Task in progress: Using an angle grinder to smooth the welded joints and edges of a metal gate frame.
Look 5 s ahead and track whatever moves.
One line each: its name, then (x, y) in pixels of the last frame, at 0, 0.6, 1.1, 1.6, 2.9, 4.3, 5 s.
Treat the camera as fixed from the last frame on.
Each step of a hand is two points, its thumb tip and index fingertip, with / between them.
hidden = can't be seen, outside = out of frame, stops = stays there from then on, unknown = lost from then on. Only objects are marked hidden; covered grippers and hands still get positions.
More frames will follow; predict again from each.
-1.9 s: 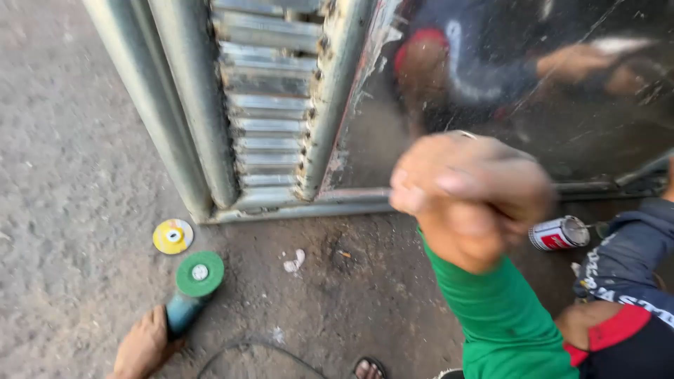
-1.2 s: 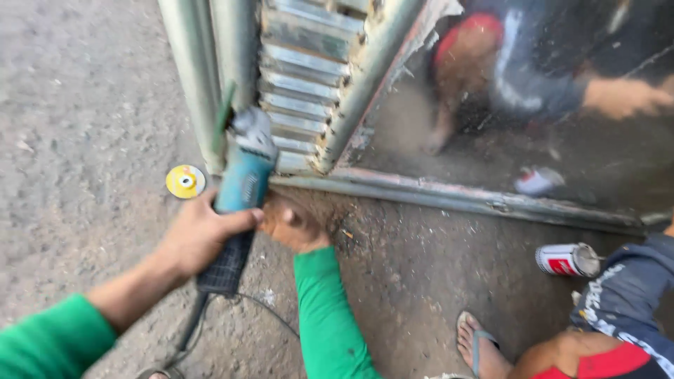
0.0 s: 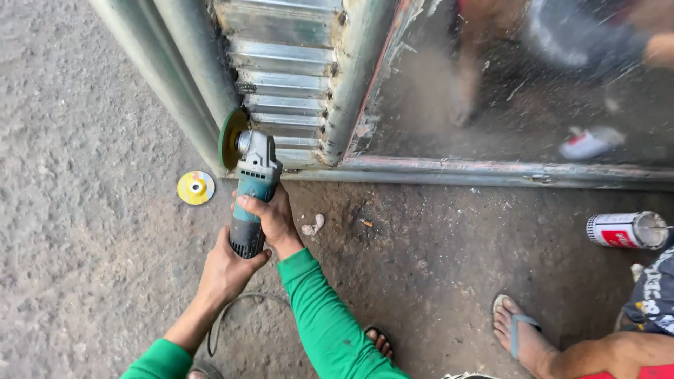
left hand: (268, 254)/(245, 238) (265, 248)/(240, 232) (260, 250)/(234, 230) (256, 252)/(235, 231) (252, 250)/(231, 226) (268, 246)/(244, 229) (265, 248)/(245, 235)
right hand: (241, 200)/(241, 190) (231, 199)/(244, 177) (224, 195)/(241, 176) (225, 193)/(241, 178) (217, 186)/(233, 182) (228, 188)/(248, 164) (234, 190)/(241, 177)

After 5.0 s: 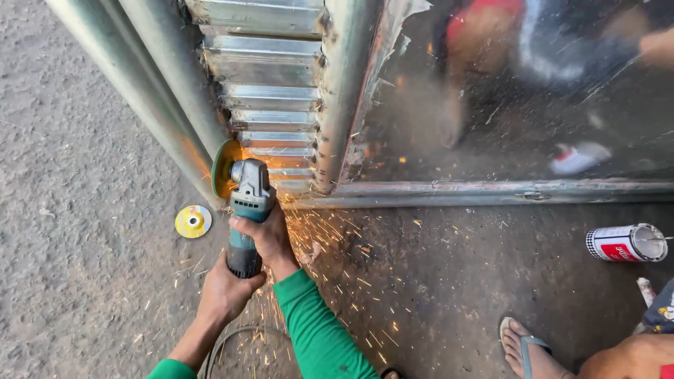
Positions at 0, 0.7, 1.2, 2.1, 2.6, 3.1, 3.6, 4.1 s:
teal angle grinder with green disc: (246, 211) (249, 210) (248, 206) (253, 211) (262, 211) (255, 206) (262, 209) (261, 205)
left hand: (263, 277)/(244, 265) (268, 276)/(245, 263) (270, 274)/(247, 261) (279, 271)/(251, 264) (283, 270)/(254, 265) (281, 263)/(251, 251) (286, 268)/(258, 256) (287, 265)/(257, 259)
right hand: (231, 221)/(238, 207) (229, 220)/(247, 198) (231, 217)/(250, 197) (236, 216)/(254, 196) (245, 218)/(262, 200) (238, 214)/(254, 193) (244, 221)/(258, 197) (242, 216)/(256, 199)

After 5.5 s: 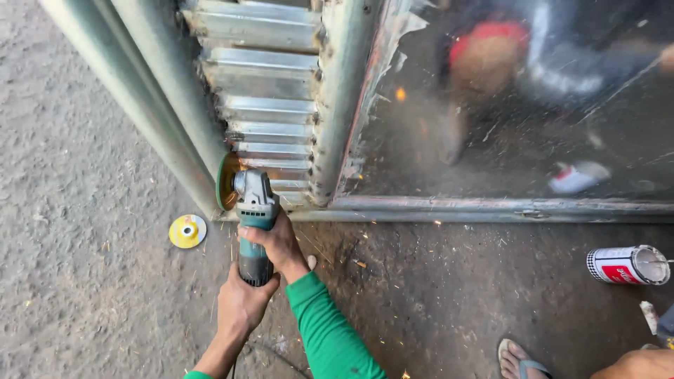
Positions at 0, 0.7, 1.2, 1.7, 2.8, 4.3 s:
teal angle grinder with green disc: (255, 221) (258, 222) (263, 232) stops
left hand: (277, 278)/(254, 277) (284, 283)/(255, 278) (276, 289)/(249, 273) (271, 280)/(241, 260) (274, 281)/(245, 267) (272, 282)/(244, 268)
right hand: (242, 232)/(245, 219) (238, 233)/(252, 215) (245, 240)/(259, 224) (238, 238)/(254, 223) stops

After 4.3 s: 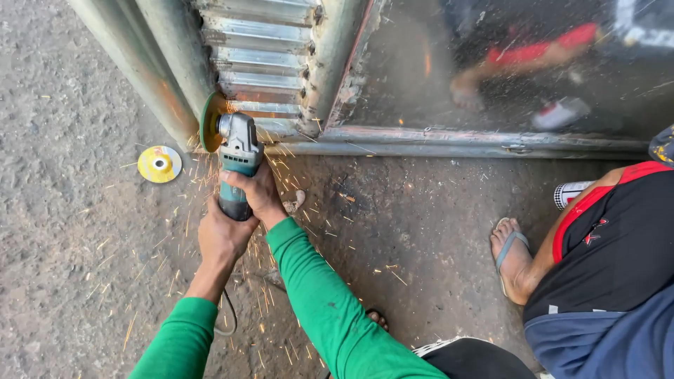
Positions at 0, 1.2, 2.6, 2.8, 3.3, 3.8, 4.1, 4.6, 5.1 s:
teal angle grinder with green disc: (239, 166) (236, 159) (242, 165) (242, 165) (236, 172) (236, 168) (236, 171) (240, 177) (241, 184)
left hand: (257, 216)/(225, 203) (262, 207)/(227, 196) (266, 214)/(233, 205) (267, 215)/(235, 207) (269, 220)/(235, 220) (268, 215)/(232, 208) (260, 221)/(231, 219) (268, 221)/(232, 215) (264, 230)/(233, 224)
right hand: (218, 173)/(232, 158) (217, 169)/(236, 147) (225, 171)/(240, 155) (224, 172)/(240, 154) (220, 181)/(231, 156) (217, 175)/(232, 155) (224, 175)/(234, 160) (225, 181)/(237, 161) (228, 189)/(241, 173)

